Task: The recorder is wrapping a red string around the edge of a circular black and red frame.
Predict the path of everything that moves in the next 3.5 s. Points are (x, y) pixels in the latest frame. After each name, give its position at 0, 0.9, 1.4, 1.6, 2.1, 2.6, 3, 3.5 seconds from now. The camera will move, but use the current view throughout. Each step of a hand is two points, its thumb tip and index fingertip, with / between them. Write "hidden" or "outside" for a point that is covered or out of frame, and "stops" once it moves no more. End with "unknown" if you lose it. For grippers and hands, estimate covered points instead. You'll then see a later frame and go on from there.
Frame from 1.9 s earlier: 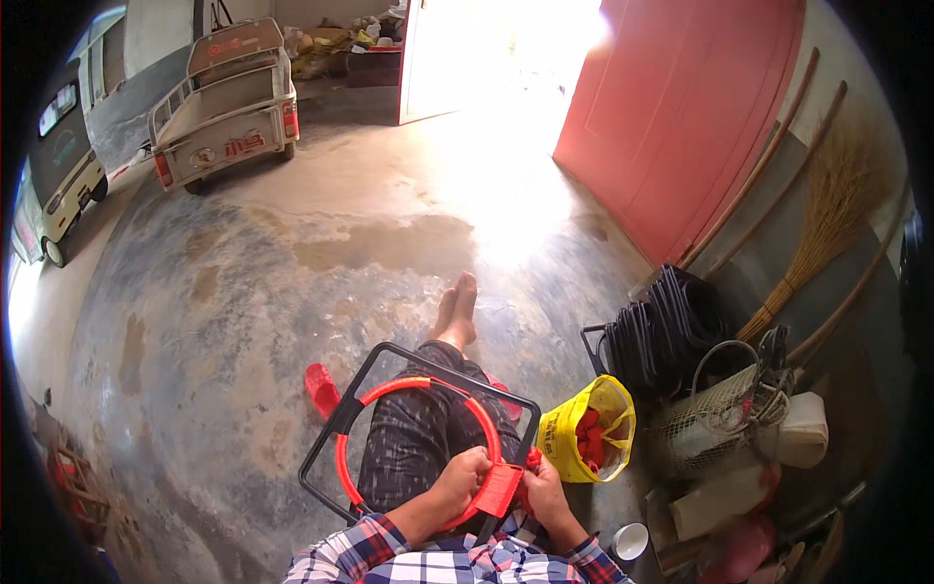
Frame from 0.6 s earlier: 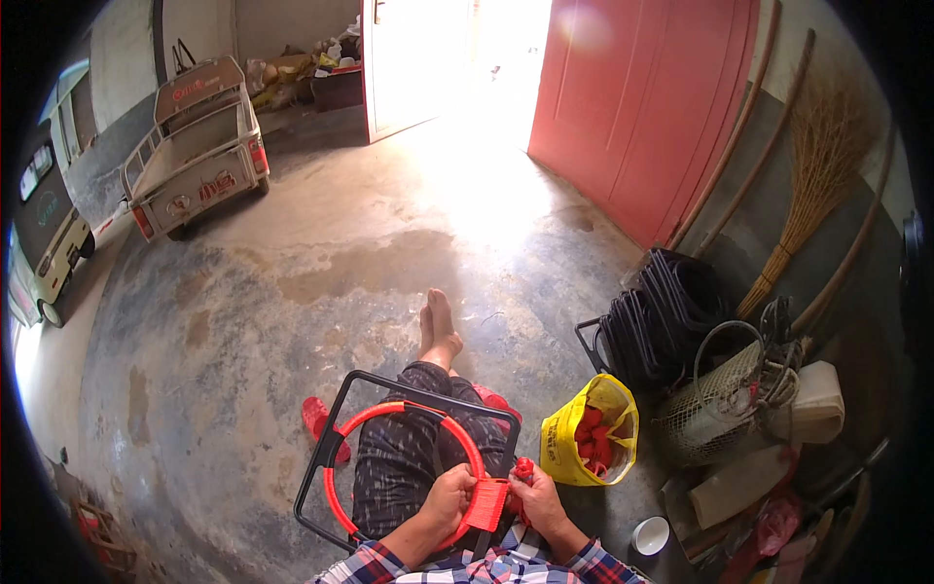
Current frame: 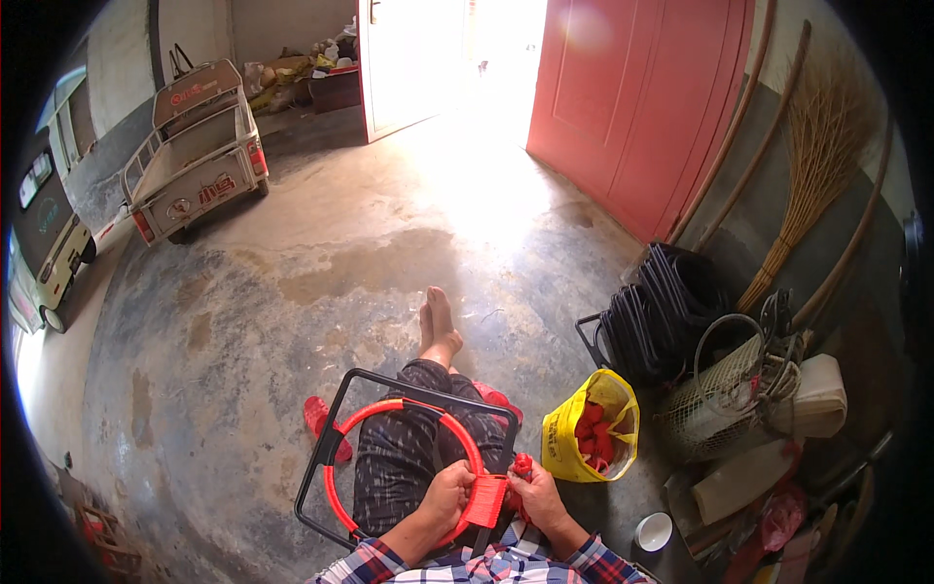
black metal frame with red-wrapped ring: (406, 467) (404, 475) (421, 473) stops
bundle of red string: (520, 476) (519, 483) (534, 481) (533, 487) (530, 485) (529, 485) (529, 484) (543, 483)
right hand: (509, 473)/(507, 465) (510, 478)/(510, 478) (526, 469)/(520, 469) (523, 478)/(519, 475) (519, 480)/(516, 475) (518, 479)/(516, 473) (518, 479)/(515, 475) (528, 480)/(528, 475)

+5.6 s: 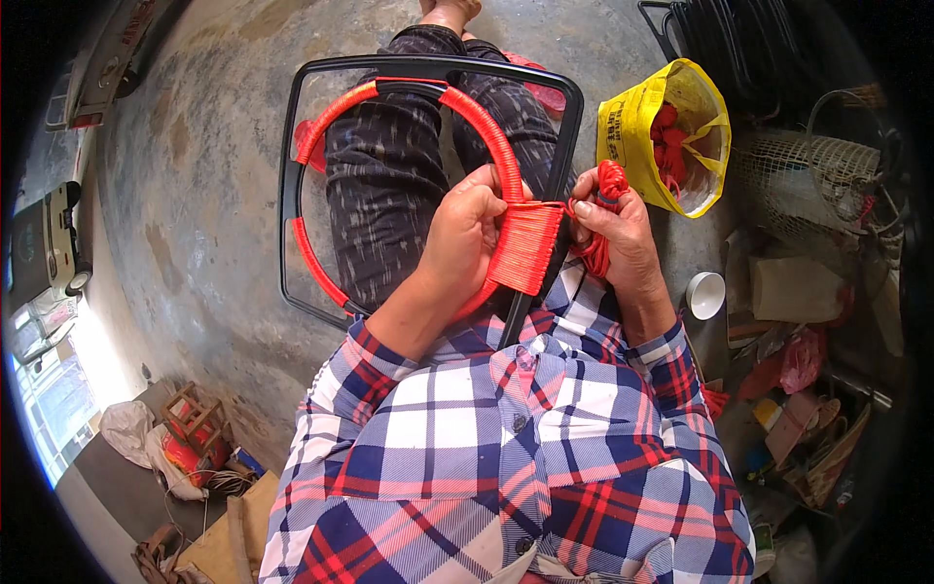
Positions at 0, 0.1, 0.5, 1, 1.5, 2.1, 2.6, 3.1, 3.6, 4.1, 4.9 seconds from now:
black metal frame with red-wrapped ring: (423, 196) (423, 196) (422, 195) (424, 196) (426, 196) (427, 196) (431, 197) (433, 197) (425, 199) (434, 198) (404, 204)
bundle of red string: (603, 213) (602, 213) (602, 212) (604, 213) (617, 224) (615, 225) (628, 222) (632, 237) (714, 225) (568, 189) (599, 199)
left hand: (498, 205)/(522, 181) (498, 204)/(523, 181) (498, 203)/(518, 181) (498, 203)/(519, 183) (505, 208)/(534, 194) (507, 206)/(536, 199) (529, 209)/(549, 192) (541, 224)/(553, 189) (511, 169)/(545, 194) (536, 199)/(546, 204) (506, 170)/(511, 179)

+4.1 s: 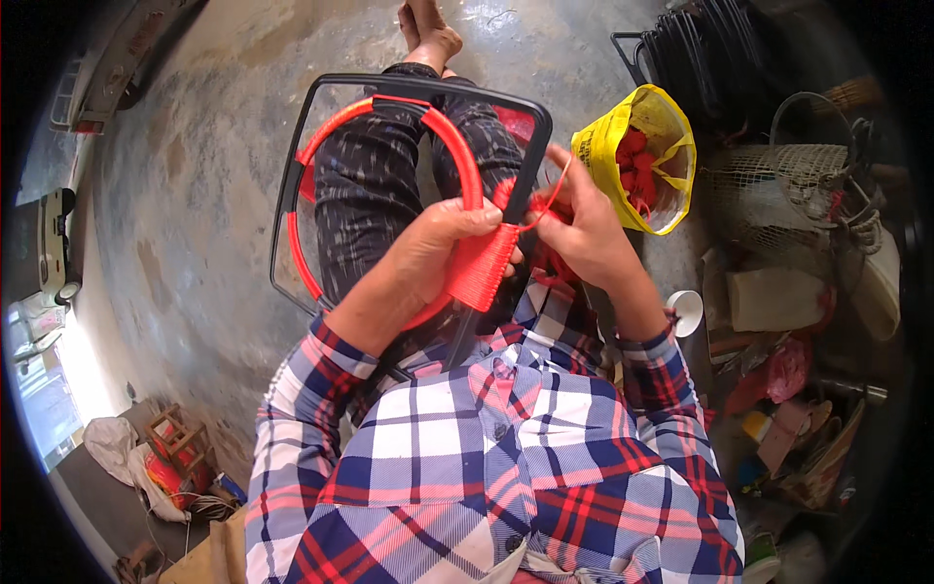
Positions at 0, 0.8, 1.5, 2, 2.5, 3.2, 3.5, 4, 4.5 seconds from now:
black metal frame with red-wrapped ring: (404, 216) (378, 223) (376, 226) (376, 227) (379, 222) (379, 225) (380, 224) (368, 234) (376, 229)
bundle of red string: (531, 209) (561, 216) (648, 286) (491, 146) (488, 132) (470, 144) (568, 188) (576, 257) (585, 277)
left hand: (497, 215)/(509, 222) (470, 190)/(475, 199) (475, 197)/(479, 189) (452, 195)/(440, 148) (454, 192)/(468, 151) (450, 185)/(472, 149) (483, 195)/(491, 188) (472, 215)/(475, 218) (479, 200)/(480, 203)
right hand: (535, 224)/(542, 157) (580, 211)/(582, 188) (666, 254)/(660, 260) (508, 142)/(501, 130) (574, 153)/(578, 134) (523, 196)/(525, 175) (599, 198)/(600, 191) (577, 215)/(578, 193) (581, 257)/(579, 236)

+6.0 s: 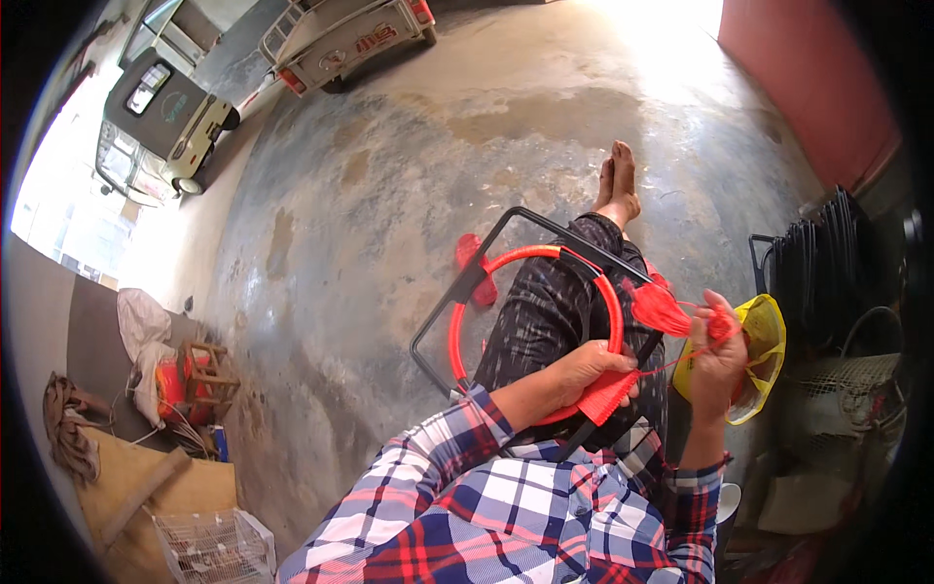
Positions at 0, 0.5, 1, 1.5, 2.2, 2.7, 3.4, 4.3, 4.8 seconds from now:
bundle of red string: (674, 312) (745, 428) (674, 416) (683, 430) (657, 389) (670, 304) (617, 305) (677, 394) (692, 466)
left hand: (634, 360)/(631, 365) (622, 343)/(621, 344) (626, 353)/(624, 355) (618, 341)/(617, 341) (619, 342)/(619, 342) (607, 335)/(615, 327) (607, 326)/(626, 312) (625, 356)/(621, 360) (623, 339)/(620, 346)
right hand: (687, 325)/(701, 305) (772, 399)/(764, 406) (660, 406)/(659, 407) (676, 419)/(681, 421) (633, 383)/(632, 382) (682, 330)/(685, 301) (660, 349)/(668, 344) (691, 365)/(695, 357) (694, 456)/(697, 444)

